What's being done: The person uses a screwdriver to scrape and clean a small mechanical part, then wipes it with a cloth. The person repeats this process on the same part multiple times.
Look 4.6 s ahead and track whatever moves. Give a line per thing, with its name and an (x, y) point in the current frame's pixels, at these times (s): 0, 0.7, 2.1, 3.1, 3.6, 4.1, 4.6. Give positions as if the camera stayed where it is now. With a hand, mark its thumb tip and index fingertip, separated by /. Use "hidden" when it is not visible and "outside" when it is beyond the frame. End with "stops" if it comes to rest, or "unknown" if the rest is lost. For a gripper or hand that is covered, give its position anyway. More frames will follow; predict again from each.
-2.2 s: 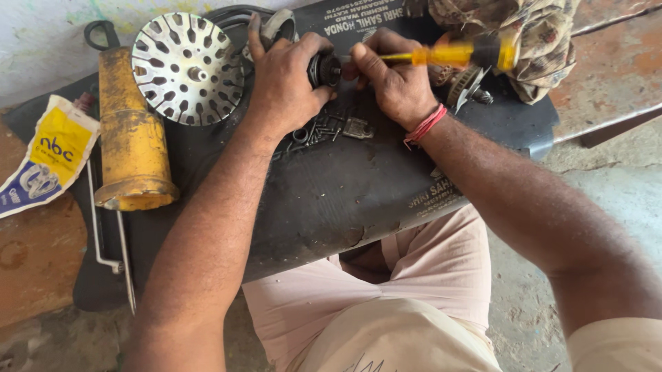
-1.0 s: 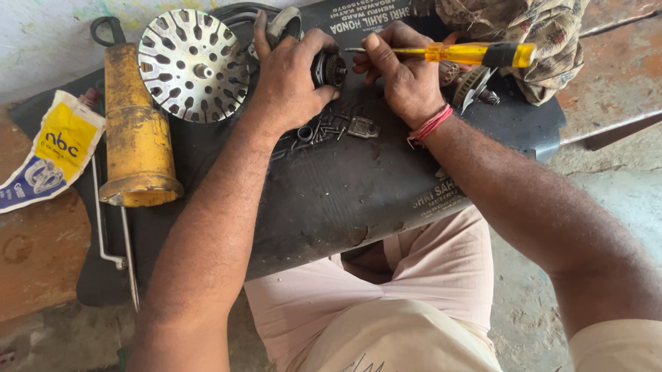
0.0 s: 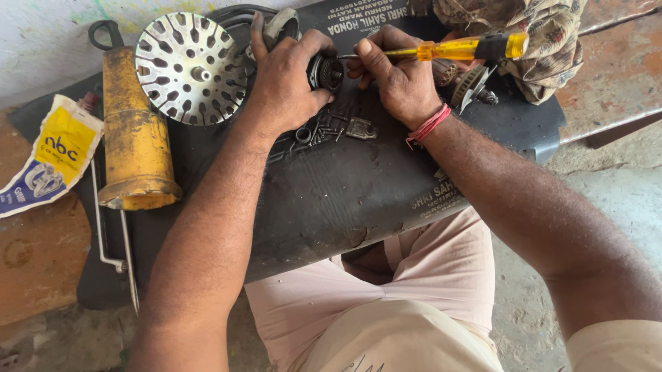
yellow-handled screwdriver: (434, 51) (426, 64) (430, 59) (433, 54) (430, 57) (428, 63) (426, 63)
right hand: (363, 44)/(360, 53) (354, 57)/(358, 69) (358, 48)/(359, 58) (360, 49)/(360, 60) (360, 47)/(359, 55) (357, 52)/(358, 62) (357, 55)/(356, 64)

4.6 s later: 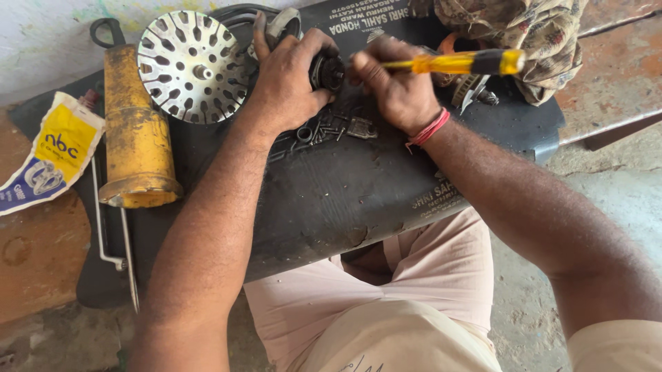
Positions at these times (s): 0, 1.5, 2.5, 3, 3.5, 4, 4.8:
yellow-handled screwdriver: (431, 64) (582, 50) stops
small metal bevel gear assembly: (328, 71) (328, 67) (328, 69) (329, 70) (329, 67) (339, 63) (349, 51)
stained beige patterned cloth: (521, 33) (515, 8) (568, 2) (544, 27) (544, 18) (490, 63) (496, 63)
left hand: (334, 92)/(335, 48) (332, 100)/(332, 28) (333, 100)/(329, 29) (335, 99)/(329, 30) (334, 99)/(328, 29) (351, 85)/(340, 38) (364, 80)/(350, 25)
right hand: (359, 56)/(359, 65) (553, 62)/(573, 50) (661, 3)/outside outside outside (367, 72)/(366, 66) (379, 63)/(378, 55)

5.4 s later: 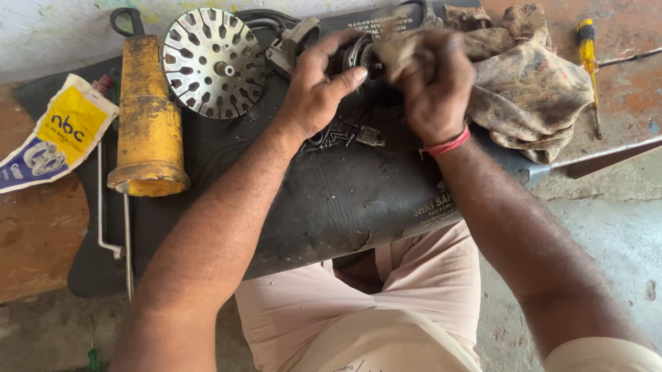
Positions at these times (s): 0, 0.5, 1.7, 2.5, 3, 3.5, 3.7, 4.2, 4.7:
small metal bevel gear assembly: (357, 58) (366, 61) (343, 68) (360, 72) (350, 71) (340, 71) (340, 71) (345, 63) (341, 74)
stained beige patterned cloth: (512, 81) (501, 80) (490, 80) (499, 80) (501, 83) (496, 86) (495, 85) (505, 82) (493, 82)
left hand: (364, 73)/(365, 33) (370, 60)/(378, 47) (327, 36)/(350, 65) (355, 47)/(370, 79) (327, 36)/(359, 57) (321, 32)/(352, 49) (325, 31)/(333, 70) (323, 38)/(351, 41) (324, 39)/(344, 66)
right hand: (405, 52)/(414, 49) (377, 84)/(387, 80) (366, 97)/(379, 91) (384, 83)/(371, 63) (398, 72)/(400, 71) (363, 96)/(357, 58) (368, 100)/(359, 75) (377, 86)/(378, 63) (375, 104)/(354, 86)

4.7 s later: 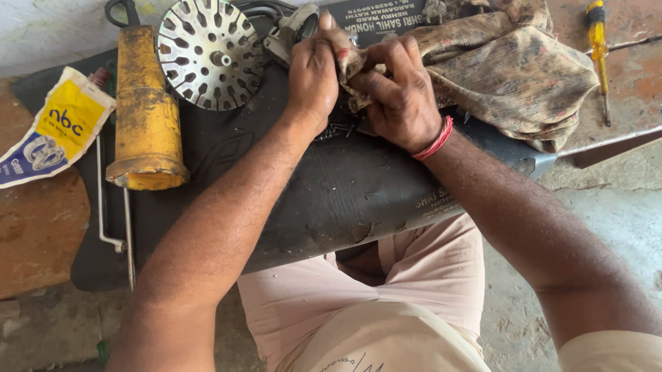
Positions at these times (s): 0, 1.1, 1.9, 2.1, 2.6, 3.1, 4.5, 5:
small metal bevel gear assembly: (339, 66) (342, 63) (334, 45) (343, 46) (346, 60) (351, 69) (357, 72) (350, 75)
stained beige patterned cloth: (496, 72) (498, 73) (510, 75) (508, 74) (502, 74) (499, 75) (512, 75) (502, 76)
left hand: (322, 31)/(343, 59) (325, 23)/(332, 70) (306, 17)/(333, 12) (324, 18)/(349, 22) (327, 25)/(343, 54) (336, 28)/(349, 50) (337, 23)/(369, 52) (329, 24)/(352, 13)
right hand: (375, 97)/(353, 79) (366, 99)/(357, 75) (420, 57)/(422, 37) (410, 46)/(414, 37) (365, 84)/(360, 74) (361, 85)/(355, 73) (423, 33)/(434, 31) (368, 100)/(379, 30)

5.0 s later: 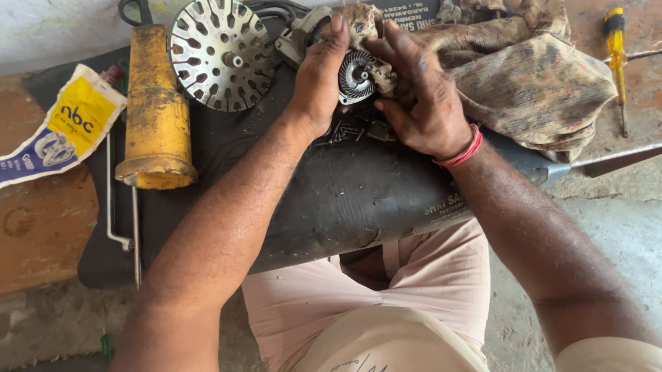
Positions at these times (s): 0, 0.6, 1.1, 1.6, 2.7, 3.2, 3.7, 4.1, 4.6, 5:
small metal bevel gear assembly: (356, 75) (345, 69) (348, 68) (351, 81) (340, 68) (358, 67) (365, 67) (347, 85) (364, 72) (359, 76)
stained beige patterned cloth: (512, 81) (512, 78) (525, 75) (512, 79) (526, 79) (504, 79) (506, 80) (500, 77) (507, 80) (506, 76)
left hand: (336, 24)/(360, 13) (315, 22)/(352, 29) (325, 26)/(358, 46) (324, 27)/(368, 23) (308, 15)/(346, 48) (333, 26)/(373, 30) (356, 37)/(361, 63) (344, 35)/(360, 50) (354, 37)/(353, 69) (353, 36)/(357, 67)
right hand: (374, 102)/(387, 32) (371, 92)/(376, 69) (429, 37)/(444, 34) (365, 108)/(365, 53) (429, 24)/(443, 14) (344, 98)/(369, 38) (347, 105)/(379, 51) (354, 94)/(353, 76) (384, 52)/(382, 58) (375, 70)/(376, 64)

